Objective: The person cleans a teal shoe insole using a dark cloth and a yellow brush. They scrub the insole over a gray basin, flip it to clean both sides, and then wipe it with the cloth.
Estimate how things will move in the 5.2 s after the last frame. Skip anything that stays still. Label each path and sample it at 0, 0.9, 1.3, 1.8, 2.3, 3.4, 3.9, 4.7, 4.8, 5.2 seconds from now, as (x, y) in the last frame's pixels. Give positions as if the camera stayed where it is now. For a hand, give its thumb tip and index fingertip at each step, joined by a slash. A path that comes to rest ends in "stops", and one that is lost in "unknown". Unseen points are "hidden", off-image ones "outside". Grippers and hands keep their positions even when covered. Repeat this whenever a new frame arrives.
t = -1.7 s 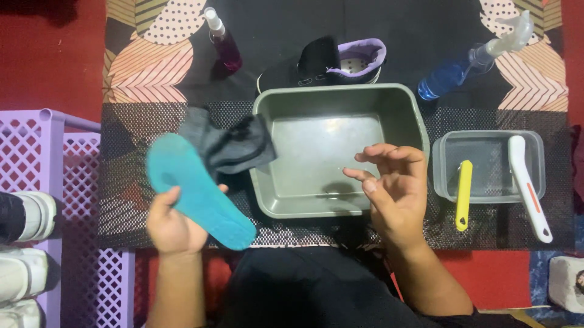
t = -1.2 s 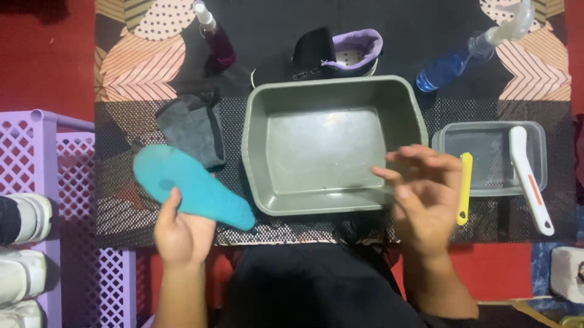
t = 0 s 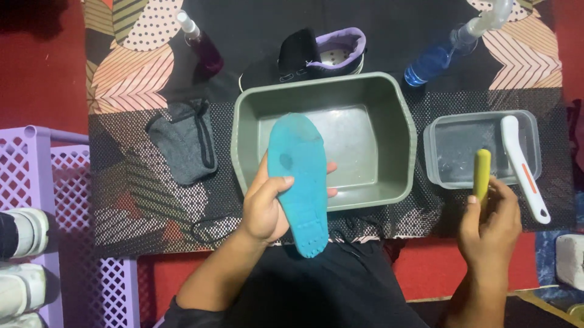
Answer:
teal shoe insole: (302, 180) (303, 180) (302, 181) (304, 180) (304, 179) (304, 183) (311, 189) (317, 189) (318, 190) (321, 199)
yellow brush: (482, 175) (485, 178) (490, 180) (485, 178) (509, 186) (493, 185) (496, 172) (387, 113) (383, 134) (374, 167)
left hand: (291, 180)/(296, 141) (301, 173)/(303, 142) (302, 176)/(304, 142) (303, 177)/(304, 143) (289, 166)/(296, 143) (290, 169)/(292, 140) (296, 168)/(303, 145) (308, 173)/(315, 148) (308, 171)/(316, 147) (310, 181)/(324, 163)
right hand: (474, 201)/(489, 180) (478, 204)/(498, 182) (477, 204)/(489, 182) (479, 205)/(498, 184) (488, 209)/(508, 189) (477, 209)/(498, 192) (478, 200)/(500, 180) (392, 147)/(390, 122) (394, 159)/(392, 131) (399, 179)/(395, 155)

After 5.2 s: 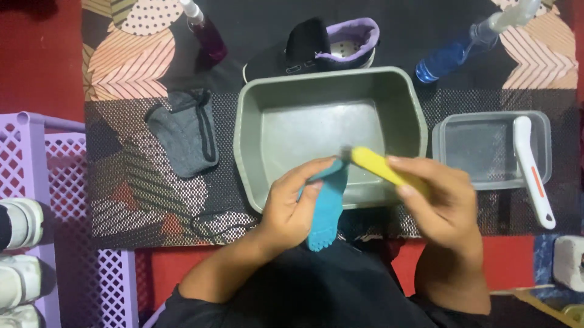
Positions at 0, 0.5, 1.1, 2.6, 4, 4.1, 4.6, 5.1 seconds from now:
teal shoe insole: (328, 200) (322, 198) (322, 200) (312, 202) (318, 196) (317, 199) (319, 188) (317, 185)
yellow brush: (383, 169) (393, 165) (395, 177) (407, 150) (395, 185) (372, 200) (394, 184) (382, 178)
left hand: (317, 181)/(332, 163) (306, 182)/(319, 161) (302, 184)/(329, 166) (298, 164)/(303, 137) (306, 166)/(315, 137) (308, 167)/(317, 137) (307, 164)/(313, 131) (302, 159)/(306, 123)
right hand: (409, 181)/(406, 157) (405, 184)/(402, 158) (408, 193)/(404, 169) (413, 177)/(414, 156) (411, 206)/(397, 193) (399, 204)/(382, 193) (405, 212)/(390, 196) (394, 198)/(390, 167)

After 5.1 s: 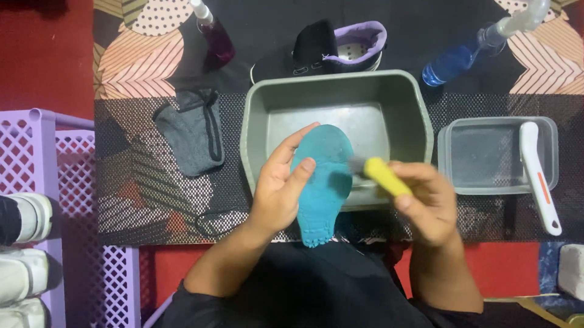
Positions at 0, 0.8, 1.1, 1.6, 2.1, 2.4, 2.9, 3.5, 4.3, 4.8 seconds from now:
teal shoe insole: (322, 184) (318, 180) (322, 183) (331, 175) (322, 173) (331, 177) (326, 166) (324, 182) (317, 184) (323, 180)
yellow brush: (387, 178) (414, 161) (375, 207) (359, 235) (428, 174) (386, 159) (398, 140) (373, 141) (438, 116) (367, 170)
left hand: (308, 158)/(311, 122) (305, 159)/(307, 142) (309, 159)/(310, 146) (314, 159)/(321, 143) (298, 146)/(310, 129) (312, 151)/(324, 133) (318, 167)/(323, 150) (323, 179)/(330, 147) (314, 201)/(330, 149) (320, 205)/(325, 141)
right hand: (399, 198)/(395, 167) (421, 190)/(434, 166) (398, 211)/(388, 198) (392, 225)/(377, 216) (426, 224)/(430, 163) (346, 197)/(375, 168) (402, 170)/(395, 137) (396, 162)/(397, 140) (435, 149)/(442, 126) (396, 184)/(397, 162)

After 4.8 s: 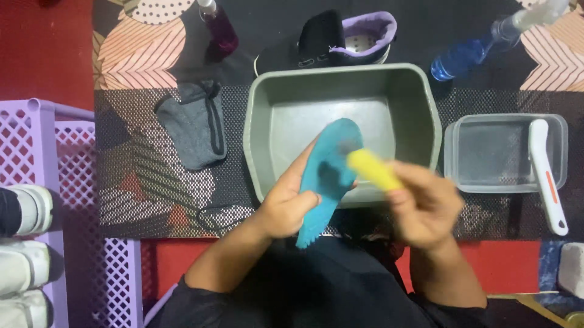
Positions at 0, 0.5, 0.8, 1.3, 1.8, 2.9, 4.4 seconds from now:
teal shoe insole: (328, 179) (333, 186) (333, 186) (329, 189) (327, 184) (329, 189) (316, 201)
yellow brush: (373, 169) (375, 157) (361, 157) (376, 152) (373, 160) (364, 162) (354, 176)
left hand: (324, 205)/(331, 139) (318, 197)/(332, 148) (330, 163)/(339, 131) (321, 160)/(334, 129) (316, 162)/(318, 130) (318, 161)/(299, 132) (302, 150)/(277, 118)
right hand: (402, 185)/(404, 163) (394, 176)/(385, 154) (376, 174)/(367, 153) (400, 171)/(393, 148) (404, 176)/(387, 153) (388, 180)/(375, 155) (384, 186)/(369, 166)

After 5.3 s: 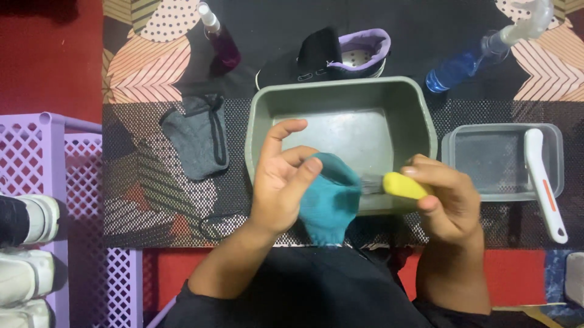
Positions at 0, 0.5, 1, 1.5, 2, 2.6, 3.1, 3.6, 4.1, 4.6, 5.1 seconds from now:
teal shoe insole: (328, 198) (328, 195) (332, 191) (331, 190) (331, 194) (320, 185) (326, 180) (322, 177) (321, 175) (317, 171) (315, 167)
yellow brush: (401, 186) (398, 214) (406, 207) (401, 195) (365, 172) (367, 182) (358, 171) (343, 219) (331, 214) (328, 225) (327, 228)
left hand: (316, 161)/(301, 126) (315, 154)/(299, 116) (322, 160)/(295, 119) (322, 154)/(297, 107) (317, 187)/(330, 176) (306, 154)/(344, 137) (317, 160)/(344, 137) (309, 146)/(342, 138) (300, 140)/(335, 128) (296, 134)/(332, 123) (280, 130)/(313, 100)
right hand: (421, 203)/(406, 174) (421, 227)/(400, 201) (425, 225)/(410, 202) (413, 219)/(405, 194) (378, 199)/(381, 177) (389, 201)/(374, 182) (377, 182)/(373, 165) (372, 205)/(357, 204) (359, 208)/(343, 206) (357, 210)/(339, 212) (355, 217)/(342, 208)

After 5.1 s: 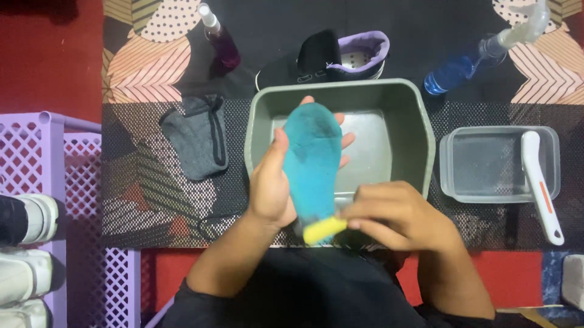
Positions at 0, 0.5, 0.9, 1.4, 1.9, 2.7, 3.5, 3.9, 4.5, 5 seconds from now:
teal shoe insole: (313, 169) (316, 178) (338, 165) (311, 140) (302, 132) (285, 127) (299, 134) (306, 134) (304, 131) (283, 122)
yellow brush: (325, 229) (329, 213) (373, 150) (372, 185) (340, 218) (333, 228) (360, 220) (356, 200) (361, 222) (379, 171)
left hand: (279, 131)/(311, 102) (285, 136)/(318, 113) (319, 171)/(336, 156) (284, 142)/(311, 126) (284, 134)/(311, 116) (269, 129)/(295, 104) (284, 136)/(317, 118) (291, 138)/(320, 118) (291, 136)/(320, 115) (271, 134)/(286, 103)
right hand: (353, 218)/(340, 209) (356, 211)/(342, 203) (388, 164)/(383, 151) (386, 191)/(383, 183) (371, 207)/(355, 203) (362, 218)/(346, 212) (380, 211)/(365, 204) (381, 211)/(371, 205) (383, 215)/(366, 205) (403, 171)/(388, 166)

